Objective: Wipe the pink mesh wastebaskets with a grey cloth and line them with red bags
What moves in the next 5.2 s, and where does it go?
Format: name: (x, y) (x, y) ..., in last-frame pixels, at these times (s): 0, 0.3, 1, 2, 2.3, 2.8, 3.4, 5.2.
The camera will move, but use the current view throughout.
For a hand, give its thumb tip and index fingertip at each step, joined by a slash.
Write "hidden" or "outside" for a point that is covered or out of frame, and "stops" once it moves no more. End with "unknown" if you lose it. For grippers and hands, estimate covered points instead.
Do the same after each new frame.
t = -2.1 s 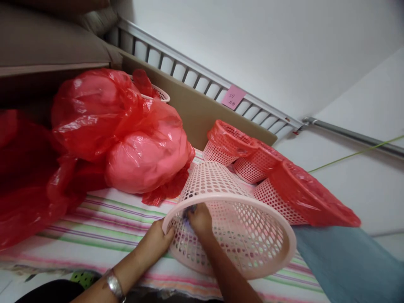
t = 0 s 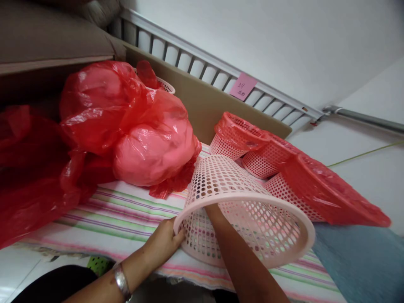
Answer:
pink mesh wastebasket: (239, 212) (238, 216) (235, 217) (233, 214) (235, 210) (236, 211) (234, 212) (226, 214)
grey cloth: hidden hidden (195, 215) (197, 208) (198, 207) (199, 206) (200, 204) (200, 196)
left hand: (185, 227)/(190, 234) (195, 246)/(197, 235) (181, 229)/(184, 231) (180, 228)/(185, 223) (179, 224)/(183, 222) (191, 238)/(188, 245) (191, 236)/(188, 247) (188, 229)/(181, 235)

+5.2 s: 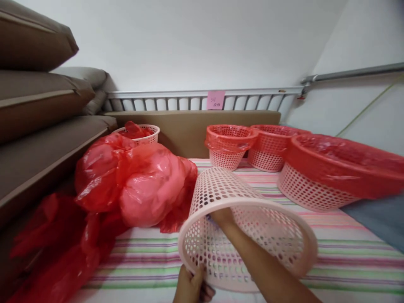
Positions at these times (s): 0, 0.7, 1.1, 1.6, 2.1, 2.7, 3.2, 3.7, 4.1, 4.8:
pink mesh wastebasket: (239, 229) (231, 228) (234, 227) (242, 230) (248, 240) (246, 234) (245, 237) (246, 236) (251, 238) (249, 242)
grey cloth: (210, 217) (218, 243) (210, 228) (211, 244) (212, 265) (216, 273) (220, 280) (219, 251) (219, 233) (214, 252)
left hand: (203, 258)/(203, 268) (205, 258)/(203, 267) (204, 258)/(205, 271) (207, 256)/(209, 276) (202, 259)/(202, 270) (198, 256)/(203, 262) (198, 255)/(202, 262) (196, 253)/(200, 254) (214, 267)/(214, 272) (201, 260)/(203, 268)
right hand: (207, 208)/(204, 205) (226, 231)/(225, 212) (214, 242)/(206, 221) (211, 214)/(208, 206) (224, 290)/(211, 266) (209, 205)/(204, 201) outside/(218, 281) (212, 205)/(209, 200) (216, 220)/(214, 211) (211, 215)/(207, 205)

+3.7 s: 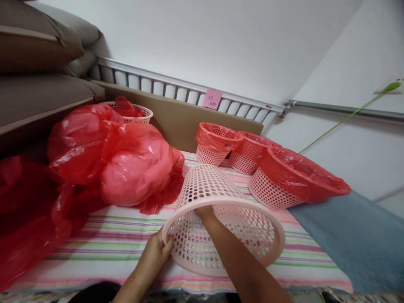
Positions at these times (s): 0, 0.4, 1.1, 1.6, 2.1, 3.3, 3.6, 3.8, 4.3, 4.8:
pink mesh wastebasket: (220, 221) (222, 223) (221, 226) (216, 223) (214, 226) (218, 224) (213, 222) (211, 222) (217, 228) (212, 223)
grey cloth: (193, 233) (195, 219) (189, 234) (183, 248) hidden hidden (190, 219) (183, 231) (185, 236) (185, 252)
left hand: (174, 232)/(177, 234) (188, 245)/(186, 250) (178, 238)/(177, 246) (176, 238)/(176, 244) (167, 236)/(169, 241) (172, 244)/(175, 249) (173, 243)/(172, 249) (173, 243)/(171, 253) (172, 243)/(173, 250) (174, 253)/(173, 262)
right hand: (193, 194)/(190, 189) (194, 207)/(194, 199) (191, 202)/(189, 193) (187, 261)/(181, 242) (186, 204)/(183, 198) unknown

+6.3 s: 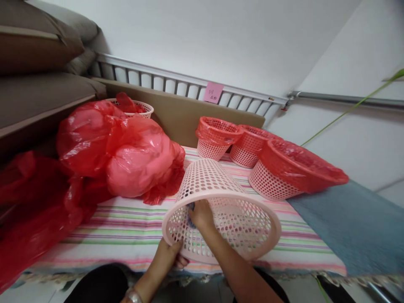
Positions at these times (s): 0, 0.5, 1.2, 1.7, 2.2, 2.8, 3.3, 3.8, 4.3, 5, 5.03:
pink mesh wastebasket: (218, 212) (202, 204) (203, 202) (200, 204) (195, 205) (202, 205) (208, 208) (212, 207) (213, 209) stops
grey cloth: (191, 214) (176, 234) (183, 203) (176, 238) (174, 205) (179, 216) (182, 210) (184, 225) (187, 243) (193, 209) (192, 212)
left hand: (185, 235)/(184, 238) (173, 231)/(173, 234) (168, 224)/(166, 234) (170, 226)/(169, 232) (171, 224)/(169, 222) (171, 223)/(169, 223) (171, 224)/(173, 219) (180, 231)/(178, 241) (184, 233)/(184, 236) (179, 227)/(179, 238) (179, 227)/(179, 238)
right hand: (192, 209)/(191, 199) (182, 240)/(178, 227) (178, 183)/(178, 175) (180, 248)/(177, 239) (181, 204)/(179, 193) (183, 223)/(181, 212) (187, 209)/(183, 197) (188, 185)/(187, 180) (190, 250)/(185, 237) (190, 196)/(188, 189) (190, 200)/(188, 192)

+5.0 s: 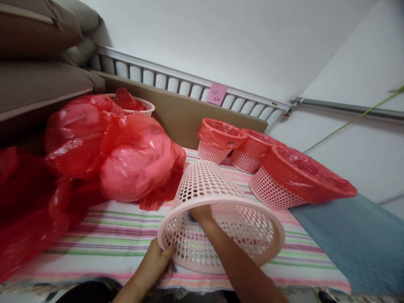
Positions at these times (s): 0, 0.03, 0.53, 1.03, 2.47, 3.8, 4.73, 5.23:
grey cloth: (192, 216) (191, 220) (185, 244) hidden hidden (182, 228) (186, 244) (188, 254)
left hand: (177, 237)/(177, 249) (177, 237)/(177, 249) (180, 241)/(181, 240) (181, 239)/(181, 245) (170, 238)/(170, 247) (174, 243)/(174, 246) (182, 248)/(182, 259) (187, 249)/(185, 260)
right hand: (189, 202)/(188, 194) (189, 206)/(188, 197) (190, 252)/(187, 239) (191, 191)/(190, 187) unknown

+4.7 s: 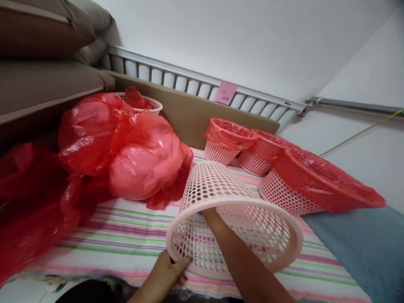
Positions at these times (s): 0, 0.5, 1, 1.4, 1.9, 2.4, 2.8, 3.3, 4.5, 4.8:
pink mesh wastebasket: (229, 221) (229, 225) (235, 233) (228, 229) (230, 232) (232, 230) (229, 235) (235, 236) (237, 238) (239, 234)
grey cloth: (194, 247) (196, 258) (198, 233) (198, 216) (193, 245) (192, 252) (191, 258) (200, 227) (202, 230) (206, 215)
left hand: (191, 251)/(189, 262) (195, 252)/(193, 264) (184, 249)/(188, 251) (192, 254)/(188, 267) (196, 255)/(192, 252) (191, 252)/(188, 250) (190, 252)/(188, 249) (188, 247)/(190, 233) (195, 251)/(192, 255) (197, 255)/(194, 265)
right hand: (197, 191)/(194, 185) (202, 271)/(196, 250) (197, 197)/(195, 191) (196, 199)/(197, 189) (199, 258)/(195, 240) unknown

